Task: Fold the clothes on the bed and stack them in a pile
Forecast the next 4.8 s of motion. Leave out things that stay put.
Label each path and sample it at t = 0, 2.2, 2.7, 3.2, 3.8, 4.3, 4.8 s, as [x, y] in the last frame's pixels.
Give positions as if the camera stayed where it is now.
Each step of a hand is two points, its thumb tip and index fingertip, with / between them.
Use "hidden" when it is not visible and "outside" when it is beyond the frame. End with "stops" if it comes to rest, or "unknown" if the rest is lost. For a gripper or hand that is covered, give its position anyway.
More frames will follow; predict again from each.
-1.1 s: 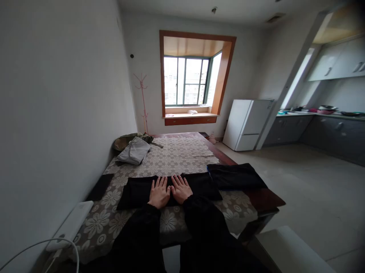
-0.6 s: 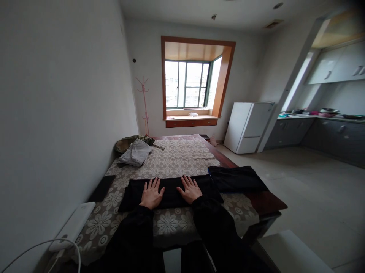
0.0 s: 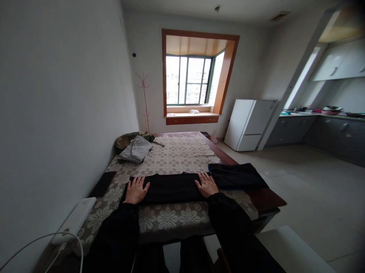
black garment: [171, 188] [167, 188] [166, 187] [167, 189] [163, 186] [163, 189] [176, 187]
left hand: [148, 183]/[145, 177] [131, 185]/[127, 182] [130, 184]/[127, 178] [133, 183]/[126, 176] [126, 181]/[127, 175] [136, 168]/[141, 161] [155, 181]/[157, 175]

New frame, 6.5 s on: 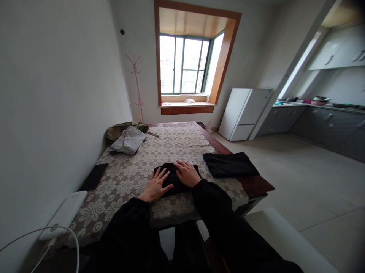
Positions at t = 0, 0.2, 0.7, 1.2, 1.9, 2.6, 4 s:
black garment: [175, 179] [175, 179] [172, 179] [175, 179] [178, 174] [181, 177] [227, 157]
right hand: [179, 172]/[173, 164] [175, 175]/[173, 166] [183, 169]/[185, 163] [190, 170]/[196, 165] [191, 170]/[194, 162] unknown

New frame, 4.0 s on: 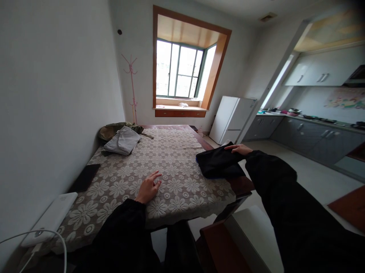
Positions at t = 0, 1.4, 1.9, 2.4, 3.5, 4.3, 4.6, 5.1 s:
black garment: [218, 159] [227, 163] [215, 164] [227, 164] [223, 163] stops
grey T-shirt: [123, 141] [123, 141] [123, 141] [123, 141] [127, 138] [153, 167] [164, 190] [174, 191]
left hand: [160, 182]/[163, 176] [161, 181]/[163, 177] [161, 182]/[163, 178] [151, 165]/[149, 161] [128, 143]/[128, 143] [167, 188]/[161, 170] [192, 241]/[181, 202] [142, 197]/[147, 188]
right hand: [228, 148]/[226, 147] [202, 160]/[202, 153] [209, 158]/[208, 154] [199, 159]/[199, 151] [175, 172]/[173, 168] [177, 165]/[173, 166] [177, 192]/[175, 179] [194, 191]/[191, 182]

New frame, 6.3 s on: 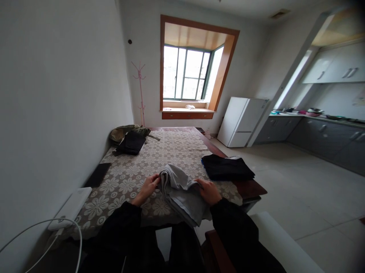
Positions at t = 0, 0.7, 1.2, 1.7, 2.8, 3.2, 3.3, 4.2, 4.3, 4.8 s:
grey T-shirt: [182, 193] [178, 200] [181, 233] [181, 212] [161, 196] [162, 198] [161, 197] [160, 188] [160, 188] [158, 191]
left hand: [163, 178]/[164, 179] [139, 180]/[139, 178] [136, 228]/[135, 226] [110, 146]/[111, 142] [118, 167]/[119, 166] [115, 169]/[117, 165] [129, 161]/[130, 162] [138, 159]/[138, 157] [137, 160]/[138, 158] [116, 182]/[114, 174]
right hand: [196, 185]/[193, 183] [220, 164]/[217, 164] [221, 208]/[220, 213] [231, 152]/[228, 160] [191, 162]/[190, 158] [192, 163]/[190, 157] [184, 157]/[186, 155] [182, 157]/[182, 154] [181, 156]/[180, 153] [176, 161]/[174, 157]

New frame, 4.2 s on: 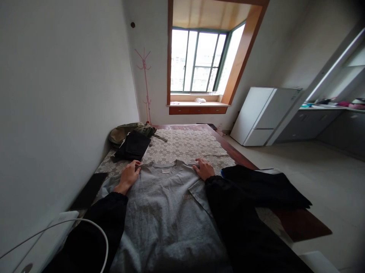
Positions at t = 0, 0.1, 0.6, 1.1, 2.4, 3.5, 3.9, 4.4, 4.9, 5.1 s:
grey T-shirt: [167, 216] [166, 216] [164, 223] [162, 236] [163, 239] [152, 244] [149, 249] [155, 246] [165, 239] [171, 237]
left hand: [140, 168]/[140, 165] [138, 169]/[139, 166] [108, 203]/[107, 190] [99, 228]/[101, 225] [96, 249]/[98, 238] outside outside outside [101, 263]/[110, 253] [158, 247]/[163, 231]
right hand: [195, 165]/[195, 162] [194, 165]/[192, 161] [188, 171]/[184, 164] [172, 205]/[165, 192] [150, 190]/[149, 188] [114, 181]/[115, 178] [111, 185]/[115, 179] [138, 195]/[137, 185] [166, 225]/[163, 210] [214, 233]/[206, 223]

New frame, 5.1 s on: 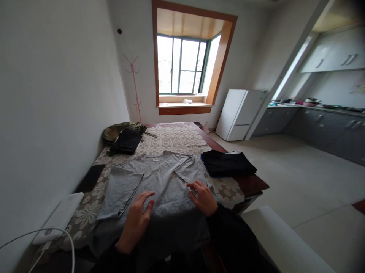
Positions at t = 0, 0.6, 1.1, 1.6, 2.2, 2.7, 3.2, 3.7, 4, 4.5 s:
grey T-shirt: [161, 196] [159, 196] [160, 193] [160, 194] [172, 201] [169, 202] [162, 200] stops
left hand: [152, 201]/[155, 194] [195, 162]/[190, 162] [194, 158]/[193, 156] [195, 159]/[196, 157] [186, 169]/[182, 163] [178, 171]/[176, 167] [132, 173]/[124, 167] [136, 173]/[123, 165] [135, 171]/[119, 166] [138, 174]/[120, 166]
right hand: [192, 193]/[186, 188] [211, 190]/[206, 190] [216, 190]/[212, 188] [215, 191]/[211, 190] [194, 166]/[189, 161] [180, 168]/[186, 157] [179, 169]/[185, 156] stops

